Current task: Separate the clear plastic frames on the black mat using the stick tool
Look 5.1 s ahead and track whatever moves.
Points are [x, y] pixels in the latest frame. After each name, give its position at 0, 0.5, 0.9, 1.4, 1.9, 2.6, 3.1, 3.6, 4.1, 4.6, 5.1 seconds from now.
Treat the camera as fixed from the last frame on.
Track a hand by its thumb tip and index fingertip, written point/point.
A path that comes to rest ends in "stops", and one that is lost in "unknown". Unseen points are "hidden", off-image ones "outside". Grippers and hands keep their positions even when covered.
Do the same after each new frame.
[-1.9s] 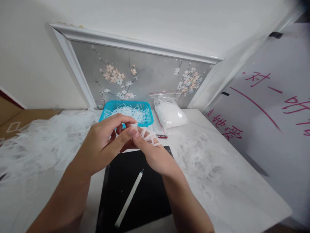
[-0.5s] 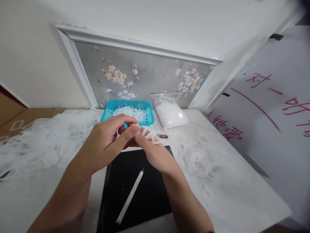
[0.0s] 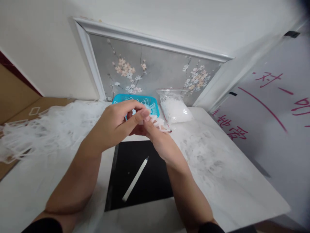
white stick tool: [136, 179] [136, 179] [136, 179] [136, 179] [136, 179] [134, 181] [147, 173] [166, 182] [170, 178] [160, 164] [164, 156]
small bunch of separated plastic frames: [156, 122] [148, 130] [143, 155] [139, 158] [133, 110] hidden hidden hidden hidden hidden hidden
long tangle of clear plastic frames: hidden hidden hidden hidden hidden hidden [53, 119] [31, 80] [10, 61] hidden hidden
left hand: [147, 110]/[147, 115] [89, 90]/[125, 108] unknown
right hand: [144, 111]/[126, 113] [158, 109]/[116, 120] [181, 118]/[116, 178] [154, 158]/[142, 184] [133, 108]/[140, 107] [143, 170]/[137, 170] [149, 174]/[141, 169] [164, 166]/[159, 148] [169, 164]/[161, 146] [162, 157]/[155, 156] [154, 153]/[160, 152]

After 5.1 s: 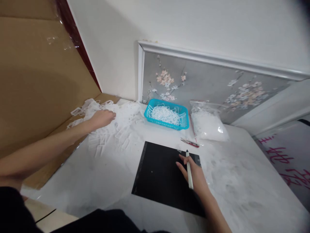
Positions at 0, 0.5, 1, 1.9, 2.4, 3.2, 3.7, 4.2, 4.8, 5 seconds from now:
white stick tool: [189, 170] [185, 169] [183, 170] [174, 168] [189, 176] [205, 168] [210, 169] [198, 176] [191, 176] [191, 177]
strip of joined clear plastic frames: [111, 117] [108, 81] [121, 106] [146, 149] [161, 164] [174, 163] [176, 149] [172, 156] stops
left hand: [117, 117]/[116, 118] [107, 71]/[106, 71] unknown
right hand: [179, 162]/[185, 163] [175, 161]/[180, 164] [174, 163]/[178, 164] [156, 164]/[163, 158] [174, 167]/[182, 169] [192, 158]/[199, 162] [197, 162]/[202, 167] [191, 171]/[194, 174] [181, 168]/[186, 173] [179, 167]/[185, 174]

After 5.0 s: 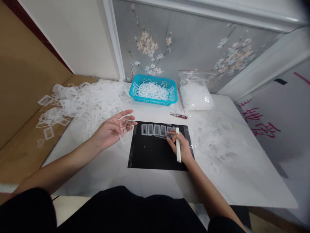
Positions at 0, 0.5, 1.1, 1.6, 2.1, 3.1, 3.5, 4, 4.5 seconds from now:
white stick tool: [178, 144] [164, 148] [165, 147] [164, 147] [171, 144] [175, 145] [173, 143] stops
single clear plastic frame: [126, 129] [147, 142] [150, 137] [152, 137] [157, 137] stops
left hand: [122, 133]/[132, 112] [127, 123]/[129, 116] [209, 118]/[216, 103] [145, 120]/[146, 120] [153, 135]/[153, 140] [152, 133]/[151, 132] [152, 135]/[152, 134] [152, 136]/[153, 136] [152, 134]/[150, 138]
right hand: [168, 139]/[174, 143] [148, 141]/[158, 145] [154, 138]/[160, 143] [155, 139]/[160, 141] [160, 136]/[162, 137] [161, 141]/[163, 146] [159, 139]/[162, 144] stops

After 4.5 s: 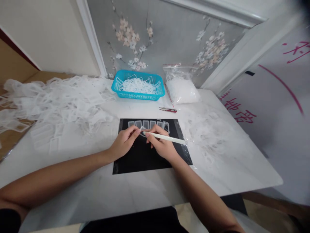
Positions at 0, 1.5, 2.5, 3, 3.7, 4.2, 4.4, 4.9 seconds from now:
white stick tool: [163, 137] [205, 123] [165, 144] [165, 145] [161, 145] stops
left hand: [140, 130]/[139, 135] [134, 126]/[133, 129] [144, 135]/[142, 137] [144, 137]/[142, 139] stops
right hand: [146, 133]/[151, 139] [192, 112]/[191, 115] [146, 133]/[156, 135] [147, 132]/[157, 134] [145, 135]/[153, 136] stops

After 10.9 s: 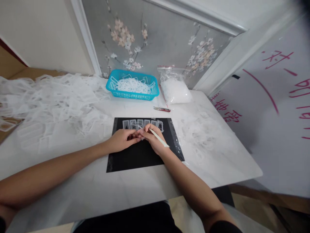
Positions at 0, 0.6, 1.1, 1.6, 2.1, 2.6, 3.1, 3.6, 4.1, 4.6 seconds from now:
white stick tool: [158, 137] [162, 134] [161, 133] [154, 142] [152, 145] [151, 145] [150, 146] [149, 146] [148, 148] [152, 144]
left hand: [141, 139]/[137, 140] [138, 130]/[139, 131] [139, 132]/[139, 134] [138, 129]/[135, 134] [138, 132]/[136, 138] [137, 133]/[135, 138] [138, 134]/[136, 139] stops
right hand: [140, 131]/[147, 132] [143, 130]/[149, 130] [142, 129]/[146, 130] [141, 129]/[147, 131] [138, 133]/[143, 133] [137, 133]/[143, 134] [137, 134]/[143, 135] [138, 135]/[142, 136] [137, 136]/[141, 137] [138, 135]/[143, 135]

